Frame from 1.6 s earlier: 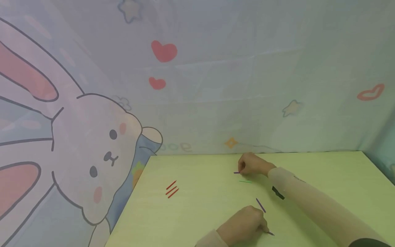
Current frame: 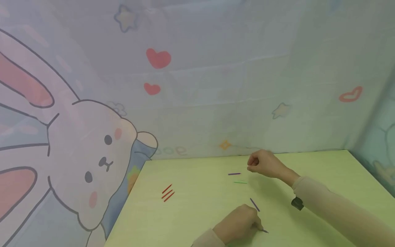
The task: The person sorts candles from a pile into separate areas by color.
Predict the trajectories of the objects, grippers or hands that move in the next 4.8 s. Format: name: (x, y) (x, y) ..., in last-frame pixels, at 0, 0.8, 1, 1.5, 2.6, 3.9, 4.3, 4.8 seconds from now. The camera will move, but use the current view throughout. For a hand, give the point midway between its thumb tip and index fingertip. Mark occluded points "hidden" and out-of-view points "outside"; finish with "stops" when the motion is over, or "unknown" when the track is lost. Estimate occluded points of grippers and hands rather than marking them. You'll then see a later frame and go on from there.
purple candle: (262, 231) (263, 230) (262, 230) (262, 230) (229, 167) (234, 175) stops
left hand: (254, 221) (255, 222) (256, 222) (255, 220) (226, 165) (232, 172) stops
right hand: (244, 166) (253, 200) stops

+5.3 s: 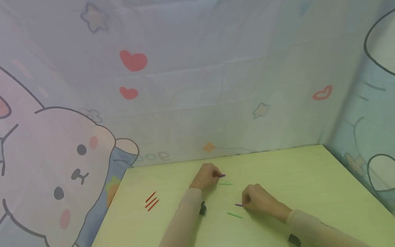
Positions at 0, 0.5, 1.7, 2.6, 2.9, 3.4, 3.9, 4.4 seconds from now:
purple candle: (241, 205) (241, 206) (241, 205) (241, 205) (242, 205) (245, 197) (248, 167) (229, 156)
left hand: (217, 174) (213, 176) (221, 183) stops
right hand: (240, 202) (240, 202) (239, 202) (240, 202) (240, 201) (244, 194) (246, 167) (228, 156)

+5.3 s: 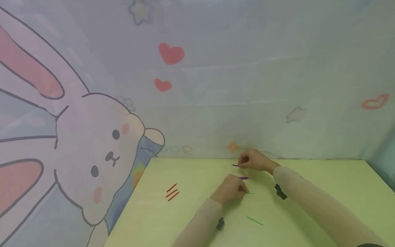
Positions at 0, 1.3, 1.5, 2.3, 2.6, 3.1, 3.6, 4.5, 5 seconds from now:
right hand: (236, 164) (233, 169) (233, 168) (246, 168) (256, 171) (257, 203) (246, 233) (240, 241) (242, 240)

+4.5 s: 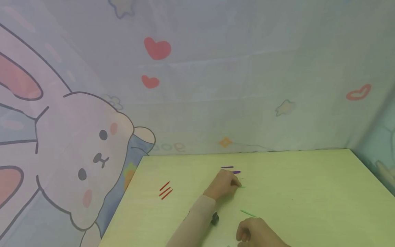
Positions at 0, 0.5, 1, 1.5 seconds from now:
right hand: (234, 235) (236, 234) (235, 241) (236, 243)

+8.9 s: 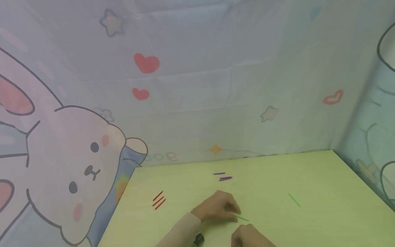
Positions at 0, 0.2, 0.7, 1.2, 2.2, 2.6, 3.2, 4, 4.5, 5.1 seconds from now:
green candle: hidden hidden hidden hidden (248, 187) (287, 161) (302, 173) (296, 192) (295, 195) (295, 196)
right hand: (228, 245) (228, 245) (229, 245) (229, 245) (248, 186) (281, 162) (297, 171) (292, 189) (292, 192) (295, 191)

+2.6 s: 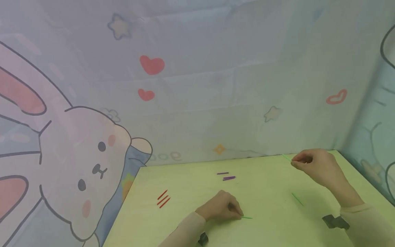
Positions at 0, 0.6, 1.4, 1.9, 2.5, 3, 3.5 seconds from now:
green candle: (289, 160) (306, 172) (300, 191) (299, 194) stops
right hand: (284, 162) (300, 171) (295, 189) (296, 192) (298, 190) (296, 189) unknown

